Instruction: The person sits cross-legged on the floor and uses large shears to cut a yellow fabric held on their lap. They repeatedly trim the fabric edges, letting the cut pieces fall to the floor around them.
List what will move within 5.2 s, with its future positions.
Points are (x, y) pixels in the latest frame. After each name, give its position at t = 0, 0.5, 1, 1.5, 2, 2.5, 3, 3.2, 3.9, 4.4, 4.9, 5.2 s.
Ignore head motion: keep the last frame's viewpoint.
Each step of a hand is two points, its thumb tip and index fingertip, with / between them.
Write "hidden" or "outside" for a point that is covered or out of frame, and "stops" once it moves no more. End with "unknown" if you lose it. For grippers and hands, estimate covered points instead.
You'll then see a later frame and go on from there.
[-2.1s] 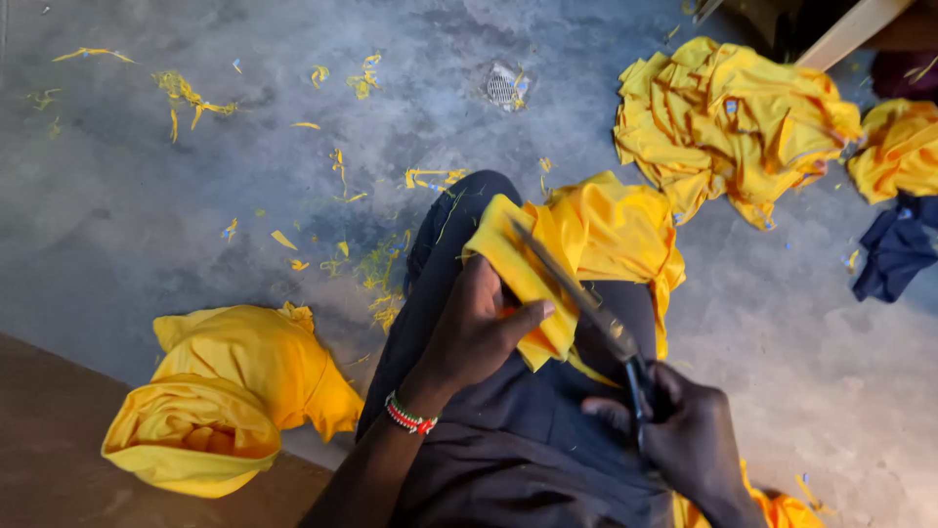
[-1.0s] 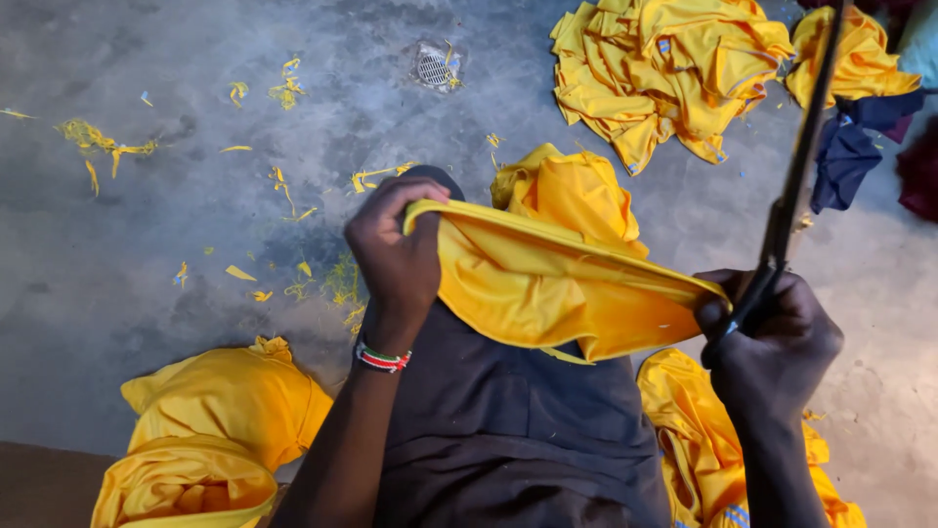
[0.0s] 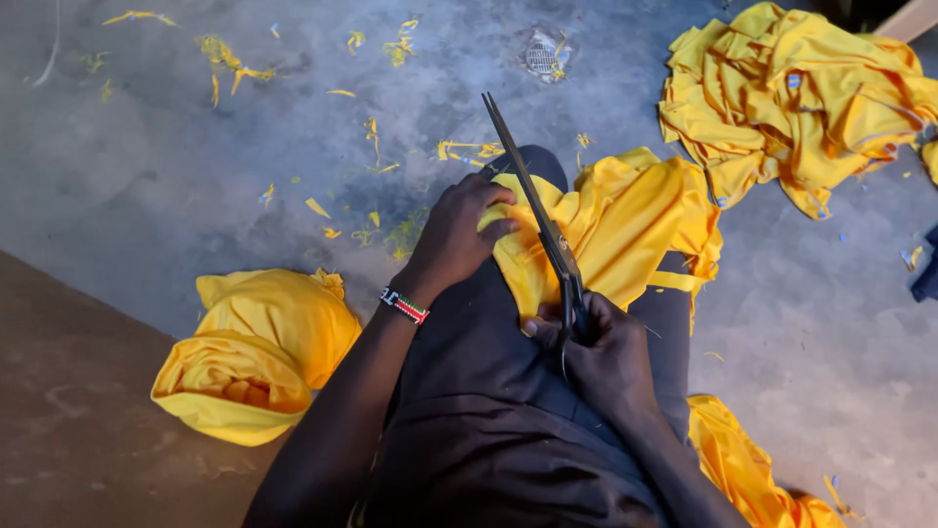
large black-handled shears: (551, 242) (550, 240) (540, 250) (544, 235) (553, 222) (556, 221) (555, 221) (554, 220) (633, 281) (619, 287) (641, 284) (622, 271)
left hand: (516, 225)/(514, 205) (504, 235)/(510, 219) (499, 285)/(506, 265) (489, 249)/(497, 254) (491, 249)/(506, 255) (501, 263)/(506, 266) (489, 261)/(504, 248) (494, 250)/(500, 255) (483, 253)/(483, 253) (482, 255)/(484, 256) (483, 252)/(481, 231) (475, 241)/(480, 242)
right hand: (522, 330)/(552, 330) (532, 328)/(554, 331) (577, 328)/(590, 318) (581, 320)/(588, 302) (573, 302)/(583, 287) (576, 301)/(585, 287) (576, 301)/(586, 288) (575, 299)/(584, 288) (670, 366)/(688, 342) (704, 357)/(714, 338) (692, 364)/(742, 353) (690, 343)/(717, 325)

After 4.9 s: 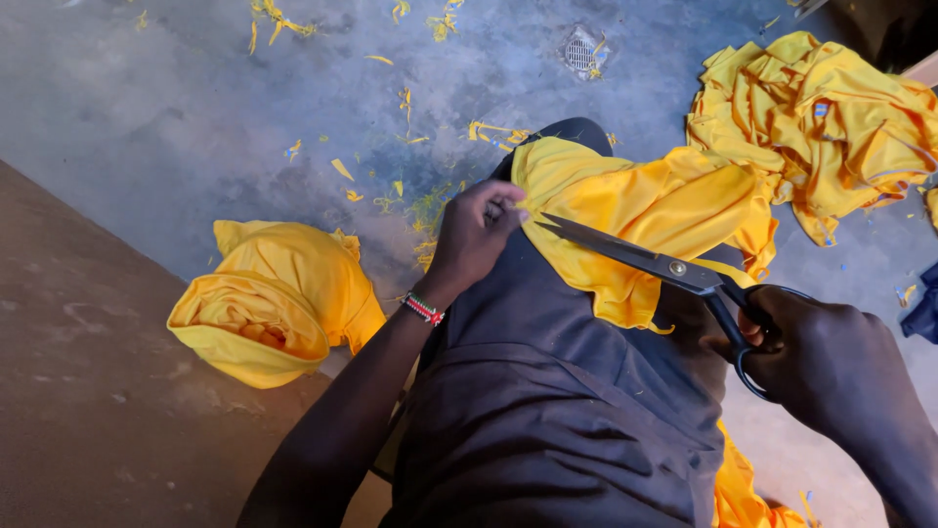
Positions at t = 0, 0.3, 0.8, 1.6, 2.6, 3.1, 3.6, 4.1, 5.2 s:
large black-handled shears: (674, 268) (657, 253) (639, 245) (585, 193) (628, 178) (621, 183) (570, 203) (573, 199) (574, 197)
yellow fabric garment: (638, 217) (635, 214) (635, 210) (659, 214) (685, 220) (689, 211) stops
left hand: (522, 219)/(522, 198) (512, 209)/(517, 211) (489, 211)/(494, 203) (516, 222)/(529, 176) (550, 222)/(563, 200) (584, 246)/(575, 216) (583, 251)/(574, 228) (583, 225)/(580, 229) (576, 210)/(575, 216)
right hand: (717, 350)/(769, 343) (718, 328)/(747, 313) (707, 321)/(725, 300) (573, 277)/(596, 267) (595, 249)/(619, 259) (602, 250)/(622, 251) (613, 270)/(624, 254) stops

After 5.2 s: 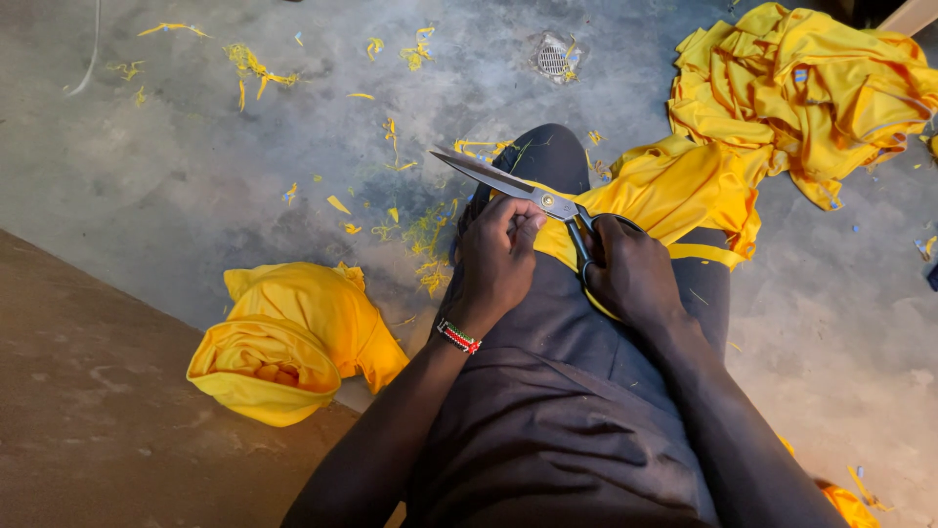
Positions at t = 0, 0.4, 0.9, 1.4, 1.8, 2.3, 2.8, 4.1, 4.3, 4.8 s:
large black-handled shears: (545, 201) (626, 205) (662, 252) (654, 247) (635, 243) (505, 157) (705, 159) (718, 204) (844, 205) (695, 248)
yellow fabric garment: (660, 198) (626, 221) (644, 211) (635, 209) (633, 209) (639, 204) (607, 208) (619, 211) (637, 212) (609, 208)
left hand: (541, 215)/(542, 221) (515, 220)/(521, 221) (513, 211)/(515, 212) (499, 203)/(502, 202) (491, 202)/(494, 196) (486, 224)/(490, 215) (511, 167)/(512, 144) (516, 154)/(526, 129) (514, 152)/(532, 130) (486, 89)/(492, 70)
right hand: (595, 263)/(598, 244) (671, 271)/(695, 249) (709, 322)/(735, 297) (691, 320)/(710, 284) (679, 308)/(697, 293) (542, 235)/(548, 216) (678, 228)/(710, 235) (697, 292)/(720, 270) (785, 298)/(813, 279) (681, 351)/(707, 340)

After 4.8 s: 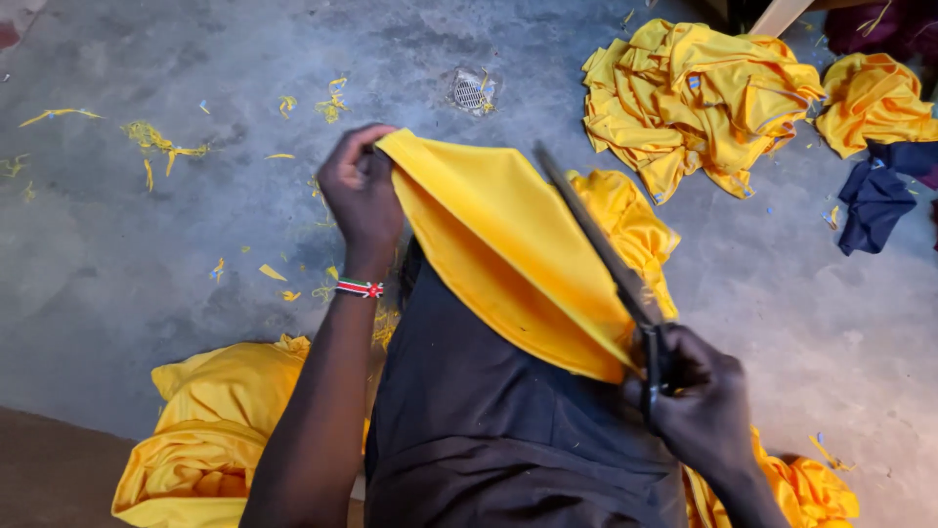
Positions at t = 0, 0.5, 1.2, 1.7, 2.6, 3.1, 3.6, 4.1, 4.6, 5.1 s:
large black-handled shears: (624, 282) (582, 273) (588, 276) (665, 358) (657, 362) (639, 350) (634, 347) (618, 336) stops
yellow fabric garment: (535, 257) (527, 248) (529, 254) (521, 250) (554, 242) (561, 239) (548, 239) (545, 242) (545, 250) (534, 251)
left hand: (393, 152)/(396, 133) (519, 314)/(521, 303) (578, 327)/(554, 286) (556, 334)/(544, 284) (564, 330)/(551, 288) (561, 340)/(549, 294) (567, 339)/(547, 297) (558, 336)/(541, 280) (554, 327)/(526, 268) (521, 315)/(518, 276)
right hand: (629, 388)/(651, 374) (579, 368)/(605, 355) (585, 372)/(607, 354) (687, 455)/(701, 430) (674, 455)/(714, 437) (650, 457)/(707, 424) (644, 448)/(703, 421) (633, 425)/(675, 415) (620, 441)/(665, 412) (625, 435)/(680, 420)

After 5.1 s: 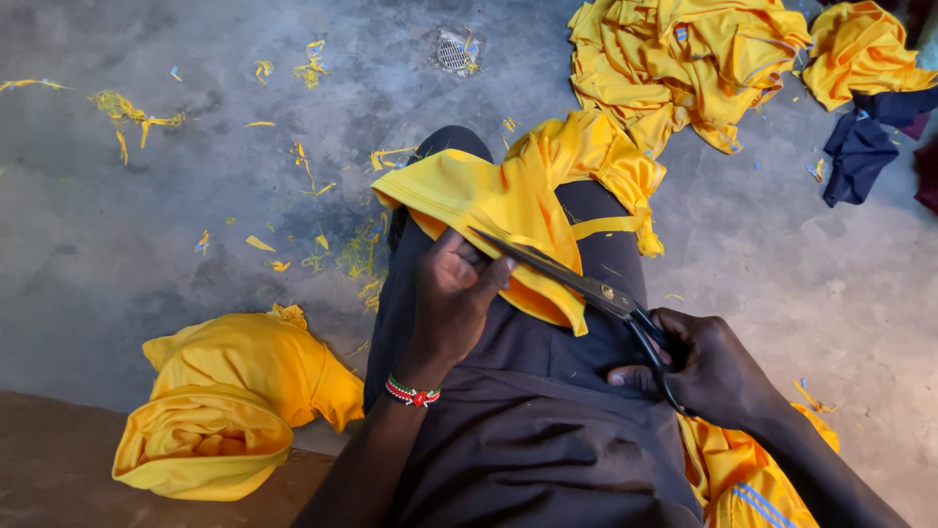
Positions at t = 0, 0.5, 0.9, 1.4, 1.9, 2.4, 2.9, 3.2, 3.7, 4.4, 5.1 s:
large black-handled shears: (604, 296) (593, 285) (592, 287) (595, 289) (585, 282) (583, 281) (592, 286) (585, 287) (597, 291) stops
yellow fabric garment: (520, 202) (520, 205) (524, 204) (521, 206) (524, 206) (527, 207) (529, 205) (533, 208) (532, 208) (535, 208) (540, 209)
left hand: (509, 268)/(505, 229) (523, 280)/(506, 227) (521, 281)/(509, 237) (491, 263)/(492, 238) (515, 278)/(496, 226) (515, 282)/(502, 231) (490, 263)/(490, 225) (515, 283)/(501, 234) (494, 273)/(487, 224) (512, 281)/(484, 207) (522, 273)/(504, 213)
right hand: (616, 384)/(668, 367) (610, 371)/(652, 357) (601, 386)/(642, 353) (609, 378)/(652, 362) (602, 367)/(642, 352) (594, 380)/(640, 345) (607, 376)/(654, 360) (595, 383)/(639, 351) (607, 384)/(645, 361) (597, 392)/(644, 374) (600, 391)/(646, 383)

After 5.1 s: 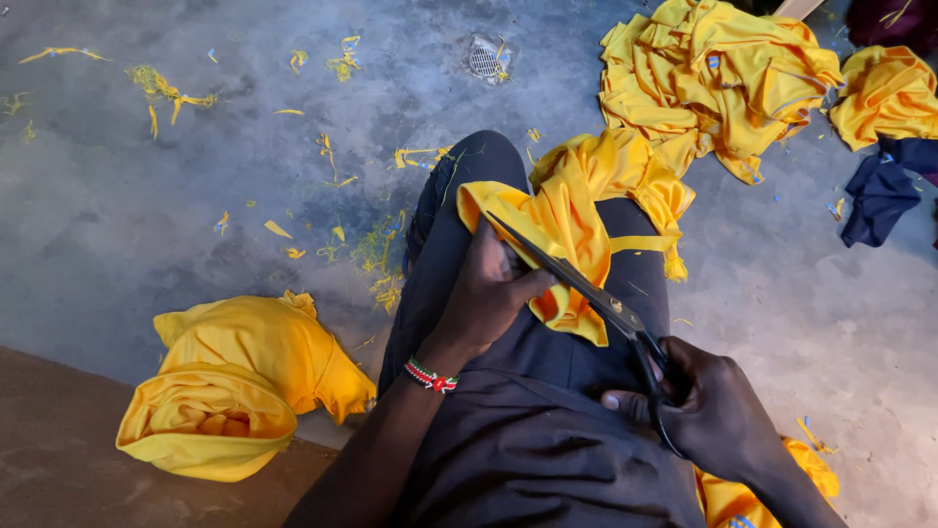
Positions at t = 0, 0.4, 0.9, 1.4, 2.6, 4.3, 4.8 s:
large black-handled shears: (613, 308) (626, 296) (624, 296) (615, 289) (677, 215) outside (878, 327)
yellow fabric garment: (572, 220) (574, 216) (573, 216) (575, 217) (610, 232) (753, 264) (672, 242)
left hand: (547, 281)/(535, 220) (559, 276)/(551, 238) (561, 284)/(553, 229) (567, 293)/(557, 225) (608, 364)/(642, 276) (656, 55)/(650, 52) (496, 113)/(485, 101)
right hand: (613, 406)/(660, 402) (622, 399)/(674, 374) (623, 395)/(672, 380) (616, 386)/(667, 372) (643, 290)/(651, 287) (930, 351)/outside (837, 422)/(857, 391)

